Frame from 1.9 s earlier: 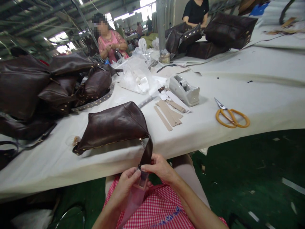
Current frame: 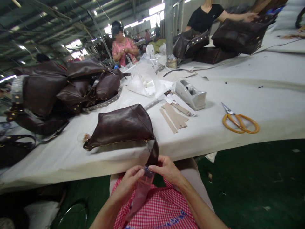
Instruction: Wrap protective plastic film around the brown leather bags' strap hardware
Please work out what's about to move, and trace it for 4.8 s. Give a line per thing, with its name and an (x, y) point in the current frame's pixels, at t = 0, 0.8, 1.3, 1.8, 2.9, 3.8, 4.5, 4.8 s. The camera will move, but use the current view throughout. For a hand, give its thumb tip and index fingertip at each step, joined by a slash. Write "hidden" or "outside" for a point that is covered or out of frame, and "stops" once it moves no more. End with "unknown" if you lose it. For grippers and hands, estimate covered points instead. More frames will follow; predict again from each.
short clear plastic sleeve: (142, 187) (144, 183) (145, 182) (144, 182) (144, 181) (148, 178) (156, 184) (156, 184)
left hand: (146, 169)/(149, 171) (148, 169)/(149, 170) (148, 168)/(148, 170) (147, 167)/(148, 169) (148, 166)/(148, 168) (151, 168)/(150, 162) (153, 168)/(155, 171) (152, 170)/(153, 171)
right hand: (149, 168)/(147, 165) (150, 160)/(152, 167) (154, 169)/(156, 172) (156, 169)/(157, 172) (157, 165)/(155, 169) (157, 165)/(153, 163) (161, 164)/(162, 168) (161, 164)/(161, 168)

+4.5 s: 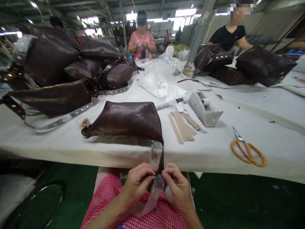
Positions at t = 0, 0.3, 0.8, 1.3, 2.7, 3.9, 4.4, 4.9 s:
short clear plastic sleeve: (155, 194) (154, 193) (154, 194) (154, 196) (152, 184) (140, 186) (142, 188) (143, 186)
left hand: (154, 176)/(157, 179) (153, 177)/(154, 179) (155, 175)/(154, 181) (153, 174)/(153, 179) (155, 159)/(154, 164) (153, 163)/(152, 166) (156, 165)/(156, 163) (157, 166)/(157, 162)
right hand: (163, 173)/(163, 177) (163, 173)/(162, 177) (163, 174)/(162, 177) (161, 178)/(161, 180) (161, 163)/(161, 169) (158, 167)/(158, 170) (160, 168)/(159, 173) (162, 164)/(161, 168)

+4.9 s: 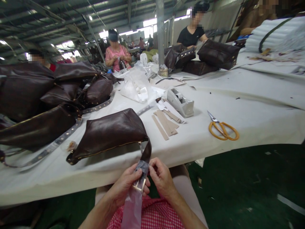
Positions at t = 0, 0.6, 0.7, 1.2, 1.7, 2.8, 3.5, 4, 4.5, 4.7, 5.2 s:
brown leather bag with studded strap: (112, 132) (111, 132) (111, 132) (111, 132) (110, 133) (103, 125) (97, 133) (97, 137) (100, 142) (102, 142) (114, 133)
short clear plastic sleeve: (135, 194) (143, 182) (146, 181) (149, 184) (149, 186) (160, 132) (137, 155) (130, 167) (136, 172) (138, 169) (147, 142)
left hand: (143, 169)/(147, 165) (143, 161)/(145, 162) (145, 160)/(145, 163) (147, 163)/(149, 163) (148, 161)/(152, 167) (150, 115)/(151, 117) (131, 141)/(135, 145) (124, 147)/(128, 150) (137, 181)/(138, 181) (138, 181)/(138, 180) (139, 171)/(141, 160)
right hand: (151, 166)/(150, 170) (154, 161)/(154, 165) (155, 159)/(155, 162) (156, 158)/(156, 160) (155, 163)/(155, 165) unknown

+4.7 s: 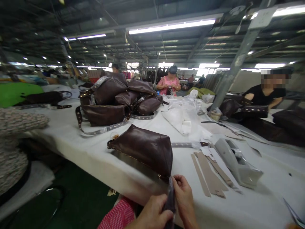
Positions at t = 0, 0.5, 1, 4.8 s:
brown leather bag with studded strap: (145, 149) (151, 146) (158, 147) (167, 156)
short clear plastic sleeve: (170, 200) (181, 176) (194, 163) hidden
long clear plastic sleeve: (184, 145) (184, 145) hidden (213, 213)
left hand: (168, 215)/(169, 214) (169, 204)/(172, 193) (117, 156)/(119, 158) unknown
right hand: (171, 175)/(172, 180) (179, 170)/(178, 168) (195, 164)/(190, 159) (262, 222)/(237, 196)

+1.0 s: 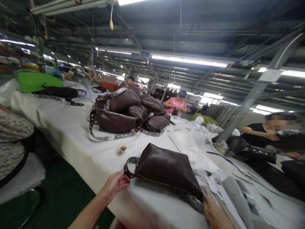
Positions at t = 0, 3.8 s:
brown leather bag with studded strap: (168, 170) (193, 188)
right hand: (206, 202)/(200, 194) outside

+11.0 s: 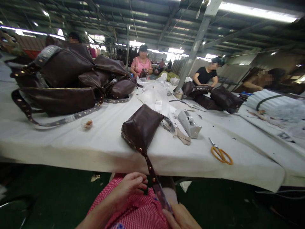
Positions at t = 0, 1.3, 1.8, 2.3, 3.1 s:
brown leather bag with studded strap: hidden (146, 131) (145, 130) (146, 130) (137, 110)
long clear plastic sleeve: hidden (164, 188) (176, 196) (173, 200) (139, 157)
left hand: (145, 178)/(146, 179) (163, 170)/(165, 172) (171, 184)/(174, 186) (161, 166)/(160, 166) (123, 129)/(123, 129)

